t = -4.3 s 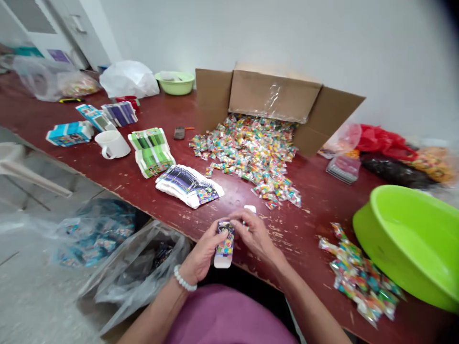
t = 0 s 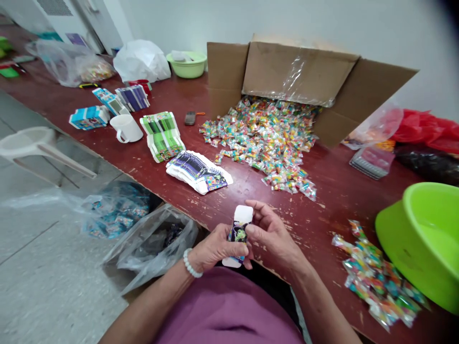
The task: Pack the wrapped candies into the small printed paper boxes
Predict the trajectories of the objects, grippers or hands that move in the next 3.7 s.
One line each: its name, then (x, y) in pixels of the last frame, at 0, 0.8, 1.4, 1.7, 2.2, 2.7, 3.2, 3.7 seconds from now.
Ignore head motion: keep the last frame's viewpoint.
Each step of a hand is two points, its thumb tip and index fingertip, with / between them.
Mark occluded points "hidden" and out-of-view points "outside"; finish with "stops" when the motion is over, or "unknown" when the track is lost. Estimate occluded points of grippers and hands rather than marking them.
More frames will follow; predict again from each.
small purple printed paper box: (238, 235) (239, 232) (233, 237) (236, 236) (239, 236) (232, 229) (241, 216) (242, 235)
wrapped candy: hidden hidden hidden hidden hidden (298, 190) (269, 200) hidden
left hand: (251, 249)/(251, 251) (241, 229)/(240, 214) (234, 215)/(245, 223) (232, 211)/(248, 227) (241, 215)/(246, 212) (235, 226)/(232, 212) (237, 223)/(230, 211) (249, 242)/(248, 227)
right hand: (245, 227)/(245, 206) (249, 218)/(246, 217) unknown

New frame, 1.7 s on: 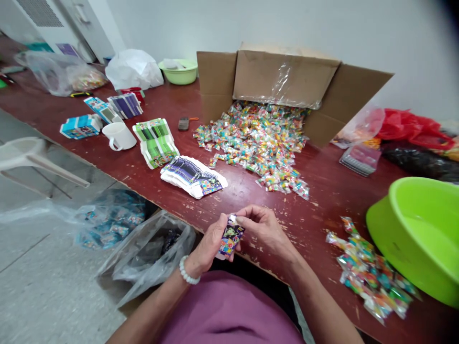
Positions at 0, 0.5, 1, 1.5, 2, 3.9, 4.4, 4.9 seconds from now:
small purple printed paper box: (229, 239) (232, 239) (226, 233) (234, 219) (235, 238) hidden hidden hidden
small purple printed paper box: hidden hidden (211, 184) (211, 184) (211, 184) (209, 184) (206, 202) (214, 229)
wrapped candy: hidden hidden (291, 191) (262, 202) hidden hidden hidden hidden
left hand: (226, 214)/(243, 230) (235, 218)/(241, 215) (230, 230)/(227, 216) (232, 226)/(225, 215) (243, 245)/(242, 230) (162, 227)/(161, 221) (179, 203)/(176, 194) (220, 236)/(227, 236)
right hand: (235, 217)/(235, 221) (238, 221)/(232, 221) (288, 193)/(293, 189) (267, 202)/(267, 197) (245, 219)/(239, 218) (217, 185)/(224, 181) (219, 187)/(224, 189) (222, 215)/(221, 203)

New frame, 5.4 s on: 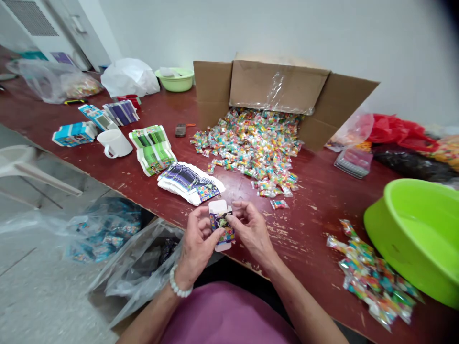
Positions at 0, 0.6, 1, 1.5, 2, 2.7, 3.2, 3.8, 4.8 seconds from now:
small purple printed paper box: (222, 226) (220, 243) (218, 245) (219, 242) (219, 245) (220, 234) (225, 230) (231, 246) (221, 247)
wrapped candy: (279, 204) (279, 204) (279, 204) (279, 204) (279, 204) (279, 204) (251, 218) hidden hidden
left hand: (225, 228)/(210, 209) (222, 230)/(220, 218) (215, 223)/(230, 225) (219, 224)/(230, 218) (219, 223)/(227, 215) (226, 228)/(220, 211) (225, 232)/(219, 217) (235, 249)/(238, 233) (222, 221)/(232, 227)
right hand: (229, 216)/(233, 206) (228, 225)/(227, 217) (229, 227)/(225, 231) (226, 224)/(230, 226) (227, 232)/(227, 234) (278, 202)/(281, 198) (257, 216)/(256, 218) (235, 228)/(235, 238) (227, 233)/(230, 235)

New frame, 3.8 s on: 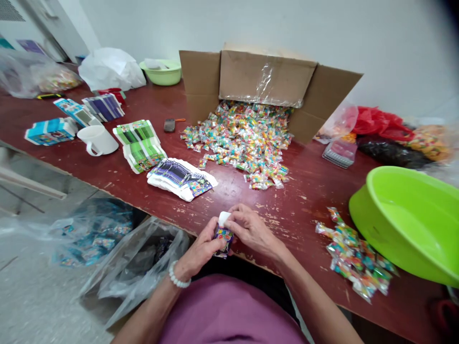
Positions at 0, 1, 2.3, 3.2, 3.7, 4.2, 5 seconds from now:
small purple printed paper box: (223, 238) (213, 240) hidden hidden hidden hidden hidden
small purple printed paper box: hidden hidden (197, 188) (210, 231) (211, 234) (212, 237) (212, 246)
left hand: (228, 241)/(230, 225) (213, 215)/(225, 220) (164, 226)/(162, 218) (211, 230)/(224, 236) (212, 226)/(220, 241) (212, 230)/(220, 248) (224, 249)/(225, 248)
right hand: (227, 221)/(227, 230) (219, 226)/(222, 227) (206, 184)/(213, 184) (217, 220)/(212, 212) (218, 227)/(217, 224) (226, 230)/(220, 227) (222, 239)/(226, 243)

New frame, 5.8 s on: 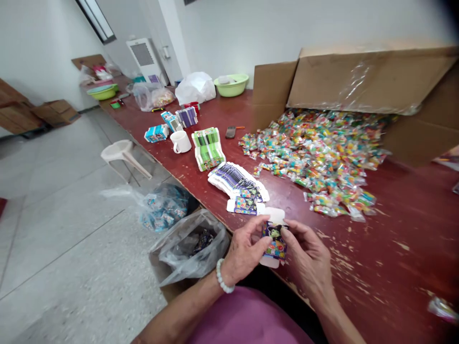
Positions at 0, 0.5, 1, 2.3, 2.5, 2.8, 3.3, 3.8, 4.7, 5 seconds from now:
small purple printed paper box: (274, 239) (269, 256) (266, 251) (267, 243) (268, 227) (277, 236) (281, 251) (277, 255) (269, 256) (248, 246)
wrapped candy: hidden hidden hidden (317, 198) (314, 212) (298, 232) hidden hidden hidden hidden
left hand: (272, 241)/(271, 220) (276, 235)/(264, 219) (264, 220)/(283, 234) (277, 241)/(269, 219) (268, 221)/(258, 212) (276, 238)/(264, 226) (294, 262)/(293, 247) (284, 237)/(291, 241) (275, 229)/(288, 235) (252, 227)/(259, 224)
right hand: (284, 231)/(284, 224) (278, 237)/(279, 239) (275, 233)/(274, 235) (325, 199)/(321, 193) (311, 213)/(306, 212) (295, 235)/(297, 225) (292, 241)/(284, 241) (288, 242)/(281, 234) (281, 246)/(277, 251) (265, 233)/(262, 233)

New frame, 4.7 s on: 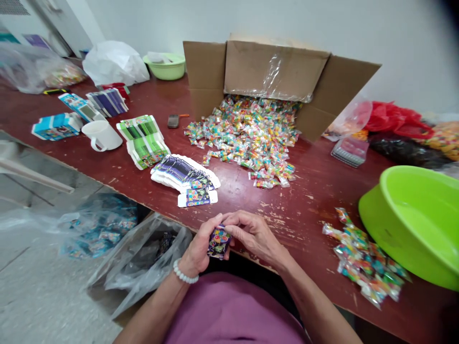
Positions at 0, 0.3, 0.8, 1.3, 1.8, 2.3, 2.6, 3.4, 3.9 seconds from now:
small purple printed paper box: (218, 242) (200, 239) hidden hidden hidden hidden hidden hidden hidden
small purple printed paper box: (197, 197) (197, 197) (196, 196) (212, 243) (220, 239) (221, 246) (221, 236) (223, 236) (232, 228)
left hand: (222, 214)/(235, 216) (201, 219)/(209, 214) (160, 227)/(157, 217) (209, 259)/(234, 247) (208, 232)/(234, 259) (228, 260)/(233, 259) (238, 247)/(235, 261) (233, 249)/(228, 244) (235, 235)/(227, 218)
right hand: (226, 229)/(224, 234) (215, 221)/(213, 222) (209, 196)/(215, 198) (220, 220)/(217, 225) (228, 224)/(229, 214) (228, 241)/(234, 247) (226, 233)/(228, 232) (238, 254)/(223, 248) (237, 220)/(235, 220)

